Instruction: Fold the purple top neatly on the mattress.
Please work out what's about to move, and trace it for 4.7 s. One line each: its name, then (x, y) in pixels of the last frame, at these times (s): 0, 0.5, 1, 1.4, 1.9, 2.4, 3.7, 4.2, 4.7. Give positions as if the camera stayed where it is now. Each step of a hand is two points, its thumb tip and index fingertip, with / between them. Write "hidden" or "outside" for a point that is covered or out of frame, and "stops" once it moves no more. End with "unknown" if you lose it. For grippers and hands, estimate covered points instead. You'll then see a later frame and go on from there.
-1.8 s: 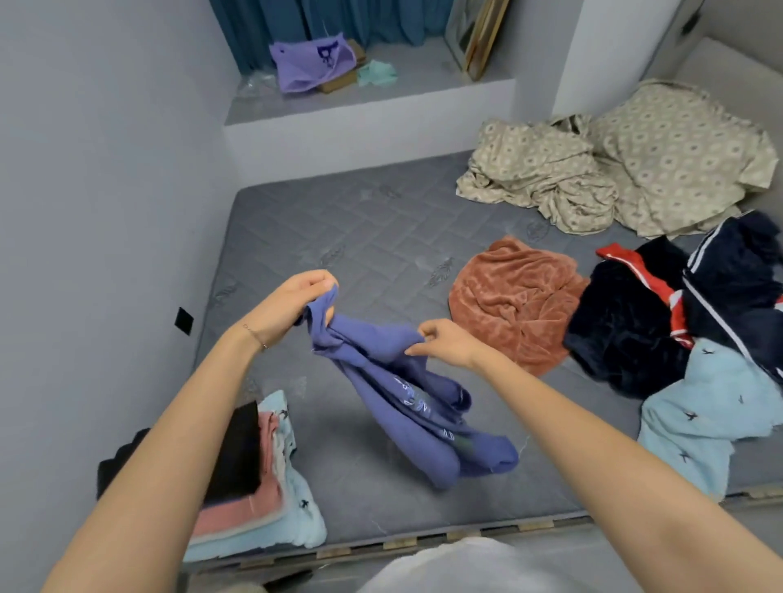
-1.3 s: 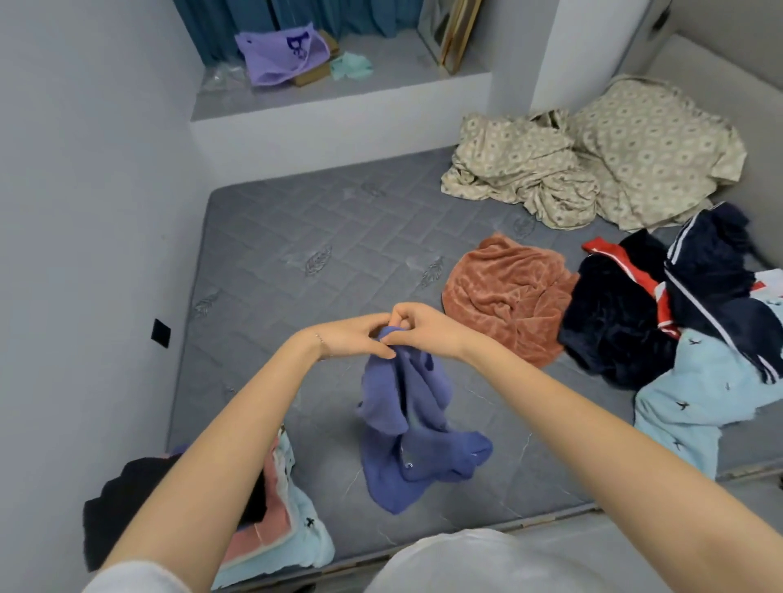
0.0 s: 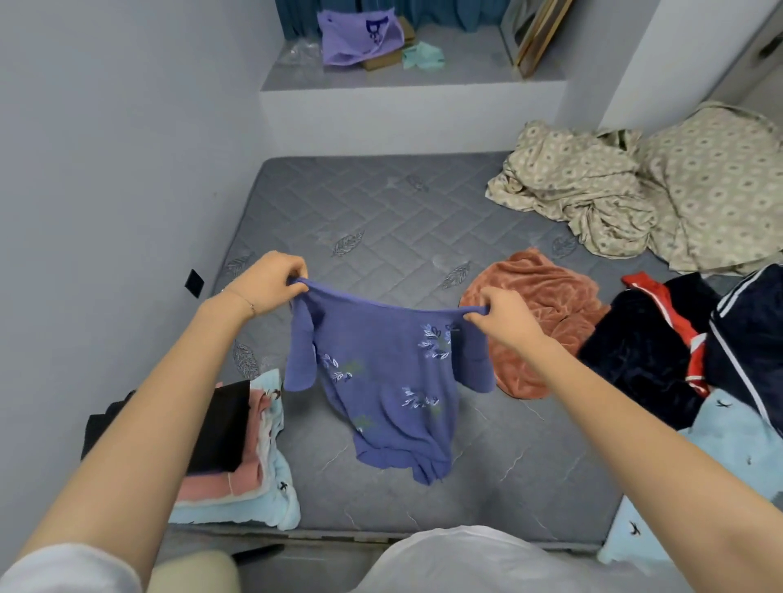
purple embroidered top: (389, 373) (409, 364) (420, 378) (432, 403) (404, 405) (390, 400) (359, 394) (402, 403) (428, 382)
left hand: (298, 286)/(298, 288) (295, 268)/(295, 265) (280, 289)/(301, 304) (291, 336)/(296, 344) (320, 315)/(316, 317) (333, 316)/(335, 324) (270, 307)/(273, 314) (264, 351)/(268, 352) (343, 251)/(340, 260)
right hand: (471, 315)/(491, 313) (475, 285)/(487, 290) (480, 301)/(512, 298) (480, 334)/(487, 341) (493, 350)/(474, 357) (420, 378)/(415, 363) (404, 336)/(409, 354) (449, 285)/(465, 307) (543, 195)/(541, 216)

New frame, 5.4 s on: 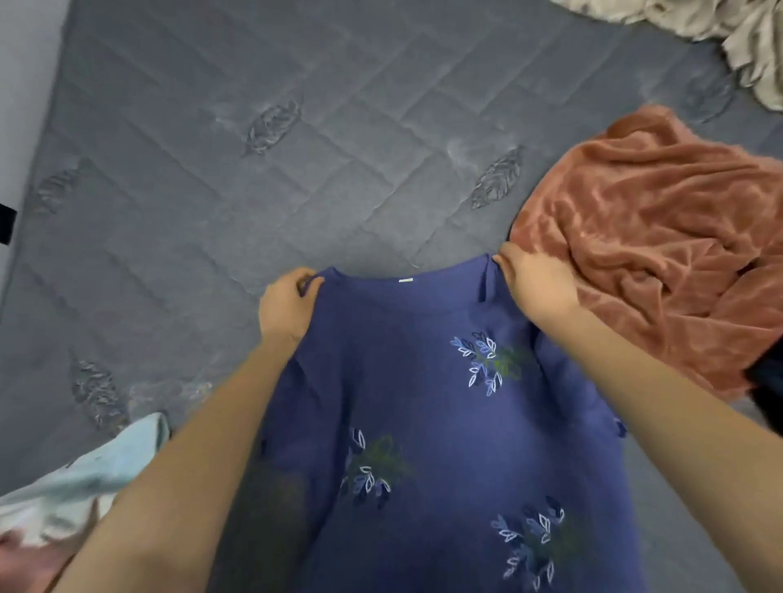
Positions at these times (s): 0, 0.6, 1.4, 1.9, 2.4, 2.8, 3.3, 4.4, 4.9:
purple embroidered top: (434, 446) (428, 420) (409, 432) (431, 449) (443, 448) (457, 441) (482, 434) (547, 431) (516, 426)
left hand: (317, 278)/(315, 287) (267, 369)/(255, 364) (237, 402)/(234, 408) (294, 384)/(289, 389) (372, 395)/(359, 359) (405, 362)/(384, 327) (557, 350)/(559, 311) (631, 276)/(632, 271) (503, 274)/(525, 265)
right hand: (501, 254)/(510, 259) (367, 313)/(370, 275) (292, 389)/(295, 342) (374, 412)/(381, 375) (508, 388)/(520, 354) (563, 381)/(604, 352) (612, 379)/(621, 370) (658, 392)/(651, 375) (576, 380)/(566, 354)

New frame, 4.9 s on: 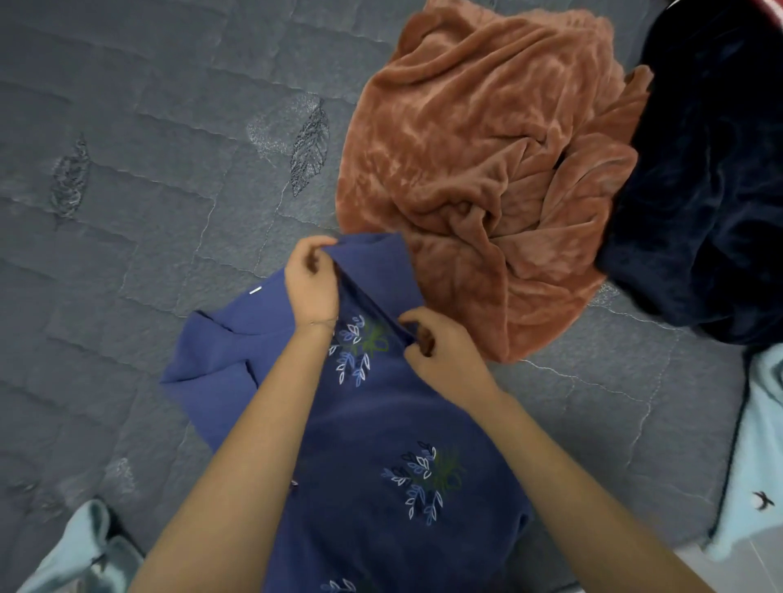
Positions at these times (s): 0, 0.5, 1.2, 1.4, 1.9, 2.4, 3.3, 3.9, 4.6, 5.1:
purple embroidered top: (365, 416) (335, 451) (339, 451) (339, 464) (325, 523) (334, 501) (296, 518) (277, 400) (281, 366) (282, 357)
left hand: (320, 266)/(336, 249) (302, 387)/(296, 352) outside/(289, 561) outside outside outside outside (128, 422)/(119, 420) (196, 372)/(201, 360) (197, 312)/(204, 309)
right hand: (414, 347)/(400, 324) (386, 410)/(386, 364) (463, 553)/(464, 501) (486, 549)/(521, 495) (524, 547)/(545, 581) (510, 552)/(505, 527) (429, 493)/(422, 483) (394, 283)/(388, 289) (344, 274)/(340, 262) (354, 225)/(360, 221)

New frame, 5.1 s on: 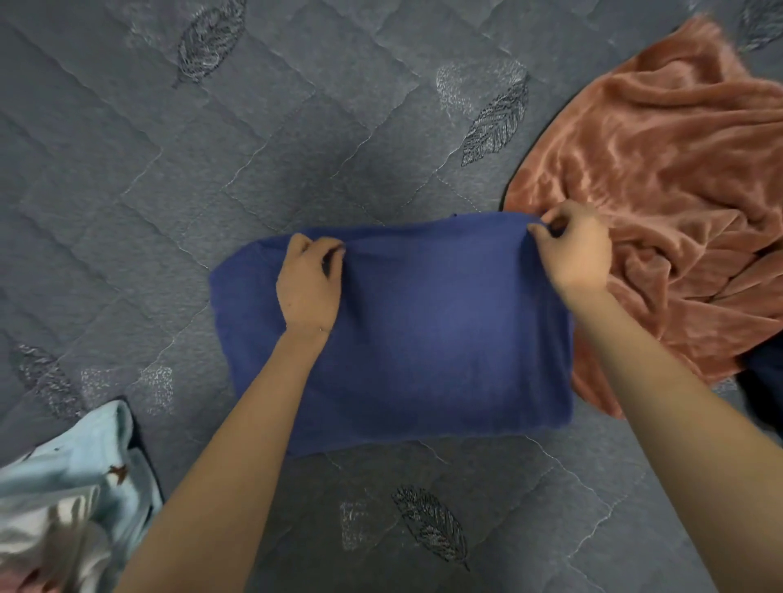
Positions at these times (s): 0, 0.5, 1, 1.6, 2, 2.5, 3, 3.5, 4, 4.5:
purple embroidered top: (404, 330) (416, 331) (392, 323) (384, 321) (319, 337) (327, 334) (326, 344) (387, 372) (375, 359) (375, 323)
left hand: (334, 248)/(338, 247) (419, 308)/(412, 265) (463, 370)/(460, 316) (505, 419)/(502, 403) (338, 434)/(340, 441) (308, 436)/(308, 436) (281, 446)/(259, 434) (348, 480)/(321, 488) (324, 447)/(320, 444) (293, 323)/(288, 312)
right hand: (534, 225)/(541, 223) (537, 290)/(581, 295) (525, 344)/(553, 342) (505, 304)/(516, 281) (306, 306)/(305, 277) (353, 311)/(385, 279) (373, 284)/(376, 297) (424, 411)/(450, 406) (426, 433)/(435, 426) (420, 298)/(422, 300)

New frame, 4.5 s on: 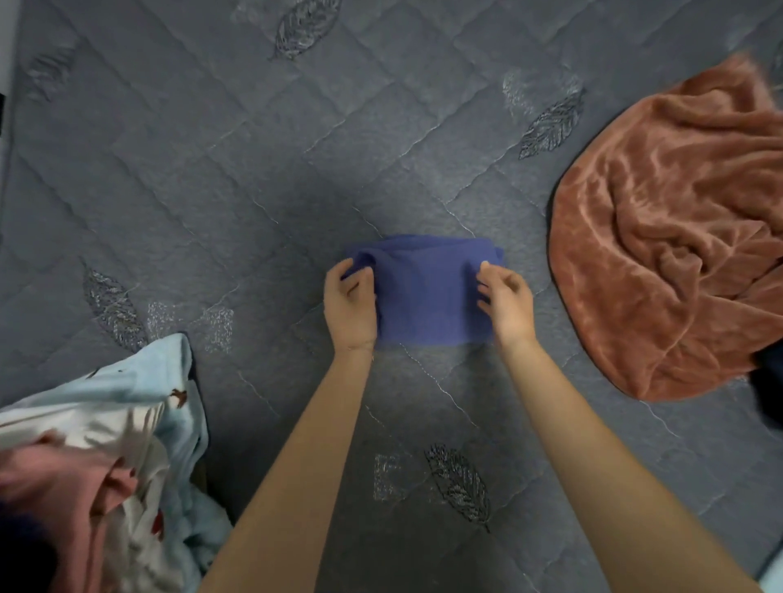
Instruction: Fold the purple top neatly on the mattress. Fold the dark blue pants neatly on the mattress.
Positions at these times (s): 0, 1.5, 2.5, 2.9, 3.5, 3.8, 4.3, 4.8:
purple embroidered top: (426, 291) (464, 425) outside outside outside stops
left hand: (366, 272)/(357, 266) (380, 500)/(333, 422) outside outside outside outside unknown
right hand: (481, 264)/(480, 268) (568, 485)/(572, 467) outside outside outside outside unknown

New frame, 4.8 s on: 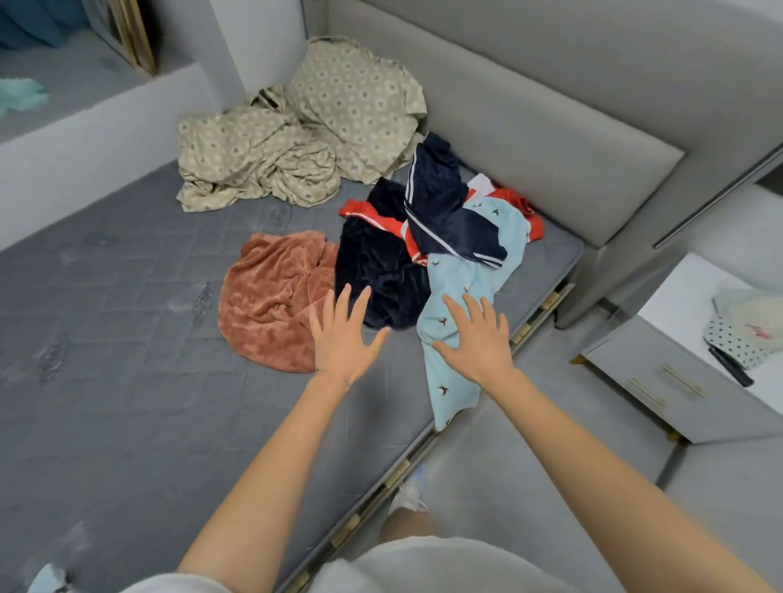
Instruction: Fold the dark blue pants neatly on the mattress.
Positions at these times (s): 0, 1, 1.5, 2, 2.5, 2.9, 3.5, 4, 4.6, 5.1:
dark blue pants with white stripes: (443, 208) (443, 208) (439, 210) (442, 201) (343, 315) (311, 354) (286, 417) (202, 478) (120, 482) (145, 443)
left hand: (385, 325)/(366, 287) (456, 222)/(431, 210) (443, 230)/(428, 239) (425, 203)/(424, 214) (285, 296)/(290, 302) (198, 320)/(207, 322) (225, 348)/(228, 334) (106, 433)/(64, 468) outside (25, 453)/(10, 477)
right hand: (433, 338)/(448, 294) (496, 218)/(505, 196) (464, 225)/(471, 204) (441, 210)/(446, 182) (326, 302)/(337, 296) (333, 355)/(341, 347) (227, 374)/(240, 369) (106, 491)/(141, 466) (143, 497)/(151, 467) (118, 406)/(117, 401)

